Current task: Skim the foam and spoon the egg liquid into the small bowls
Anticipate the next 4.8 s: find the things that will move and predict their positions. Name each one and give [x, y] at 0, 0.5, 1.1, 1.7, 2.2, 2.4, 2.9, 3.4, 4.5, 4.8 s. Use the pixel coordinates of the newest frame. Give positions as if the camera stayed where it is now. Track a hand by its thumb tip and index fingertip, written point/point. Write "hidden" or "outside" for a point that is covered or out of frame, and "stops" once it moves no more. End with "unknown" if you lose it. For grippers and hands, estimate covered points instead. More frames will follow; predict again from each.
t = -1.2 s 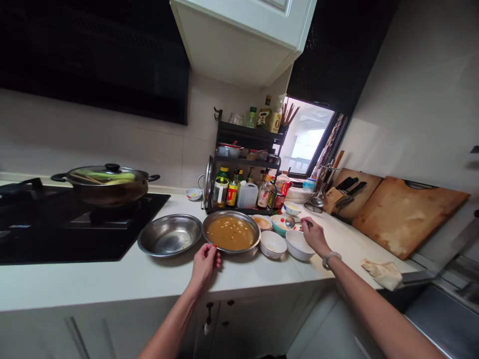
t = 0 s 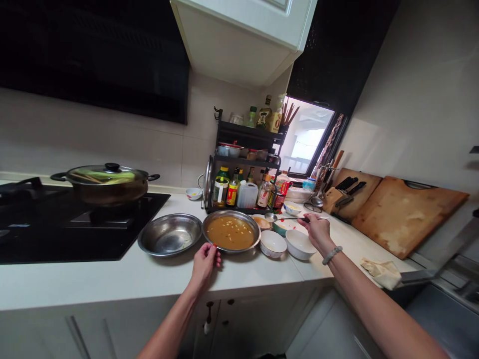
long-handled metal spoon: [292, 218] [277, 221] [294, 224] [300, 222] [277, 224] [273, 225] [301, 224] [299, 227] [273, 227] [281, 227]
right hand: [304, 212]/[307, 214] [285, 226]/[280, 224] [301, 222]/[298, 222] [312, 218]/[316, 219] [287, 218]/[287, 220] [283, 226]/[278, 225] [308, 221]/[305, 221] [305, 219]/[308, 221] [282, 227]/[278, 227] [286, 225]/[284, 226]

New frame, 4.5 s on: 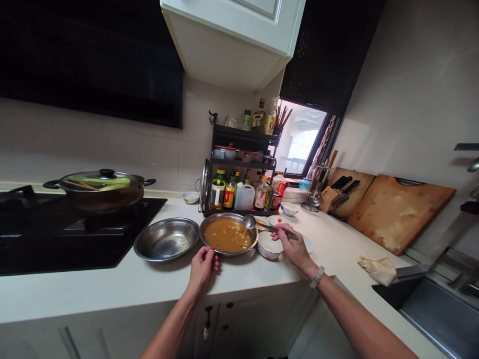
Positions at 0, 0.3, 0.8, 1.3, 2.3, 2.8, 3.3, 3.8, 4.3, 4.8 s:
long-handled metal spoon: [269, 227] [277, 228] [279, 226] [281, 218] [240, 228] [222, 212] [242, 208] [251, 217] [247, 215] [242, 210]
left hand: [216, 247]/[213, 255] [216, 247]/[214, 255] [216, 246]/[214, 255] [216, 247]/[214, 254] [245, 246]/[250, 244] [222, 209]/[223, 210] [239, 200]/[241, 203] [248, 207]/[250, 212] [240, 206]/[244, 209] [232, 201]/[236, 202]
right hand: [277, 228]/[274, 228] [282, 226]/[280, 227] [287, 221]/[287, 222] [291, 211]/[293, 215] [247, 254]/[243, 256] [289, 259]/[281, 252] [285, 255]/[280, 259] stops

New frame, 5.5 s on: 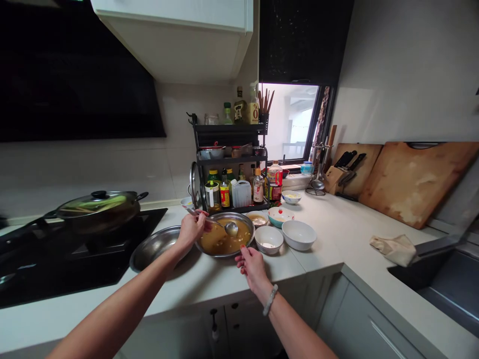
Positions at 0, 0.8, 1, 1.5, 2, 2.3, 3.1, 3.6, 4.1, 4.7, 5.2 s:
long-handled metal spoon: [212, 220] [216, 216] [225, 210] [243, 213] [227, 213] [217, 213] [217, 215] [244, 215] [235, 214] [206, 224] [212, 215]
left hand: [205, 215]/[209, 216] [206, 210]/[209, 210] [216, 206]/[220, 205] [237, 206]/[241, 210] unknown
right hand: [239, 244]/[241, 254] [226, 251]/[227, 263] [241, 244]/[242, 258] [240, 248]/[241, 261] stops

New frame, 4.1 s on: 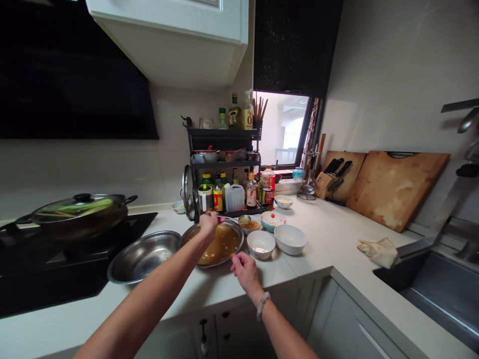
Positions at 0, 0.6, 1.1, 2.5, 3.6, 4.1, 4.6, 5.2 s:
long-handled metal spoon: [228, 218] [198, 229] [204, 219] [215, 217] [228, 217] [226, 217] [223, 218] [195, 233]
left hand: [216, 213]/[219, 212] [190, 228]/[194, 228] [193, 218]/[198, 217] [202, 212]/[205, 211] [222, 213]/[225, 214] unknown

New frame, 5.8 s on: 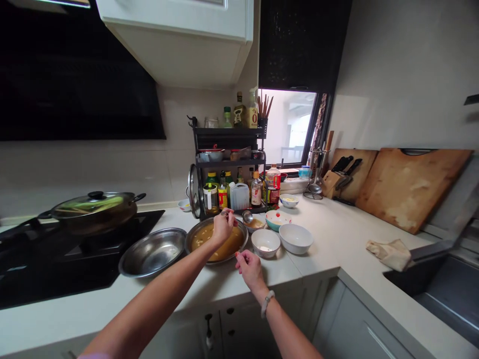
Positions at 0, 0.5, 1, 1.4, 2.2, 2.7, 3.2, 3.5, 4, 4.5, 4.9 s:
long-handled metal spoon: [236, 214] [237, 219] [229, 216] [207, 222] [241, 216] [237, 218] [221, 219] [209, 220] [202, 228] [238, 215] [241, 220]
left hand: [233, 212]/[236, 213] [230, 212]/[235, 214] [220, 210]/[222, 209] [199, 218]/[202, 218] [238, 213]/[240, 214] [230, 212]/[234, 215] unknown

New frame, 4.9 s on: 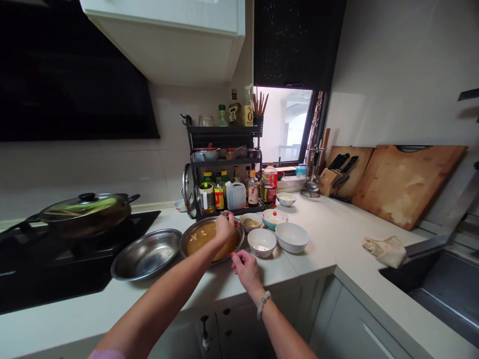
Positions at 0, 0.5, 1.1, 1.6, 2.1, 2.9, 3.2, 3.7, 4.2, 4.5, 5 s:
long-handled metal spoon: [237, 219] [231, 218] [198, 226] [220, 214] [239, 220] [214, 221] [203, 221] [204, 222] [237, 216] [235, 218] [231, 217]
left hand: [232, 214]/[236, 217] [223, 210]/[225, 211] [192, 227]/[196, 227] [212, 210]/[216, 211] [233, 214]/[236, 216] unknown

